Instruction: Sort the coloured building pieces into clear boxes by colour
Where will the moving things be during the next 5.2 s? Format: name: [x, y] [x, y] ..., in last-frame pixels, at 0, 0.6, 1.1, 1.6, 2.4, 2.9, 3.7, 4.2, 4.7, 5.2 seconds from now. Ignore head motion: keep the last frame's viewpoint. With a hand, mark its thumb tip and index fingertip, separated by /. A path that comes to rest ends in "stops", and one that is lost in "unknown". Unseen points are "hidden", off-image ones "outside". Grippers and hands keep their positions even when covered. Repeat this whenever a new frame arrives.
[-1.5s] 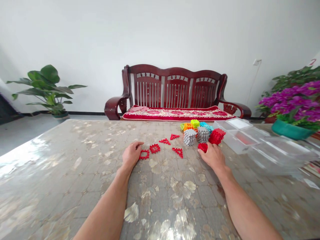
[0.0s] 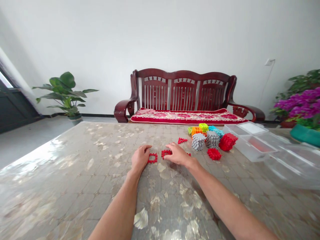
red square piece with small hole: [166, 154] [194, 148] [213, 150] hidden hidden hidden hidden hidden hidden hidden
red square frame piece: [152, 158] [152, 158] [152, 158] [152, 158] [157, 159] [214, 146] hidden hidden hidden hidden
red triangle piece: [189, 155] [189, 155] [189, 155] [189, 155] [189, 155] [189, 155] [189, 155] [188, 150] [189, 155] [205, 147]
right hand: [166, 157]/[165, 148] [193, 150]/[195, 143] [211, 150]/[217, 147] [204, 149]/[203, 144] [157, 163]/[157, 155] [212, 147]/[218, 142] [193, 154]/[193, 149] [190, 153]/[186, 149] [193, 160]/[189, 152] [210, 152]/[207, 142]

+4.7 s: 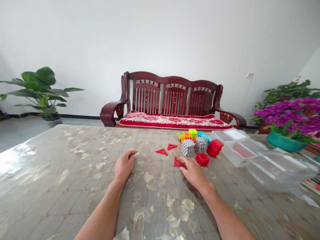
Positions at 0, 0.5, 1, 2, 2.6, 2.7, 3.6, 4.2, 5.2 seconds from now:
red triangle piece: [178, 163] [194, 154] [202, 155] hidden hidden hidden hidden hidden hidden
red triangle piece: [171, 147] [171, 147] [171, 147] [169, 156] [204, 153] [203, 153] hidden hidden hidden
stack of red pieces: [202, 159] [202, 159] [202, 159] [202, 159] [202, 159] [202, 159] [202, 157] [219, 160] [219, 161]
right hand: [182, 167]/[179, 159] [198, 158]/[196, 149] [209, 158]/[207, 149] [174, 158]/[170, 156] [208, 157]/[207, 150] [208, 157]/[206, 150] [201, 160]/[209, 148] [216, 163]/[224, 156] [158, 156]/[156, 149]

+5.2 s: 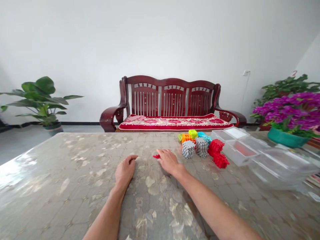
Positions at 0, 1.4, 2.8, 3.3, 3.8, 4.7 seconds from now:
red triangle piece: [157, 157] [221, 157] hidden hidden hidden hidden
clear box with hinged lid: [242, 151] [242, 151] [242, 151] [247, 144] [252, 138] [161, 158]
left hand: [133, 161]/[136, 157] [133, 160]/[136, 158] [136, 156]/[137, 162] [137, 159]/[138, 159] [136, 158]/[138, 159] [139, 157]/[140, 151]
right hand: [159, 159]/[156, 153] [227, 158]/[223, 152] [225, 176]/[220, 174] unknown

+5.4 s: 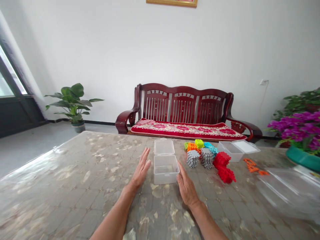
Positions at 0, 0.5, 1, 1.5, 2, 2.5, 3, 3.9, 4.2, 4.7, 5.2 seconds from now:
grey square piece: hidden hidden hidden hidden [193, 154] [192, 153] [160, 168] [160, 172] [160, 172] hidden hidden
grey square piece: hidden hidden hidden hidden hidden hidden hidden [192, 153] [190, 151] [165, 167] [166, 170]
left hand: [150, 160]/[149, 149] [159, 166]/[158, 152] [157, 169]/[155, 153] [158, 170]/[156, 154] [157, 168]/[156, 152] [156, 168]/[155, 152] [156, 168]/[153, 151] unknown
right hand: [178, 174]/[178, 162] [176, 176]/[176, 163] [176, 177]/[175, 164] [191, 168]/[185, 160] [200, 160]/[189, 150] [191, 157]/[186, 147] [160, 171]/[157, 164] [197, 160]/[188, 151] [192, 156]/[186, 147] [170, 172]/[164, 164] [196, 160]/[189, 151]

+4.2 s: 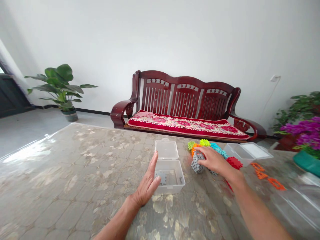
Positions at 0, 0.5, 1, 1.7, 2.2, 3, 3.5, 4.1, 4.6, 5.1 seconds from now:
grey square piece: [199, 157] [169, 176] [171, 180] [171, 180] hidden hidden hidden hidden hidden hidden
grey square piece: hidden hidden [199, 159] [195, 159] [164, 174] [167, 179] [167, 179] hidden hidden hidden
grey square piece: hidden hidden hidden hidden hidden [199, 159] [193, 156] [169, 177] stops
right hand: [199, 161]/[192, 150] [174, 180]/[168, 169] [204, 165]/[195, 153] [196, 165]/[188, 153] [167, 176]/[159, 168] [204, 165]/[195, 154] [195, 163]/[189, 151] [182, 170]/[175, 162] [204, 168]/[193, 157] [200, 163]/[193, 152]

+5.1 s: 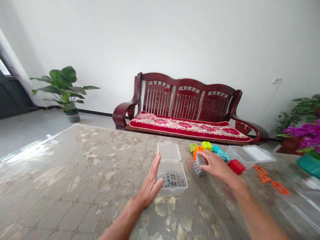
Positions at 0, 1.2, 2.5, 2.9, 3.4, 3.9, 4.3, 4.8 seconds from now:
grey square piece: [202, 159] [173, 179] hidden hidden hidden hidden hidden hidden
grey square piece: hidden [200, 164] [173, 179] [173, 179] [173, 179] hidden hidden hidden
grey square piece: hidden hidden hidden [200, 164] [195, 161] [172, 179] stops
right hand: [202, 166]/[195, 154] [206, 171]/[195, 159] [188, 158]/[182, 154] [205, 171]/[196, 160] [198, 168]/[190, 154] [177, 182]/[169, 171] [199, 162]/[192, 155] [207, 169]/[195, 159]

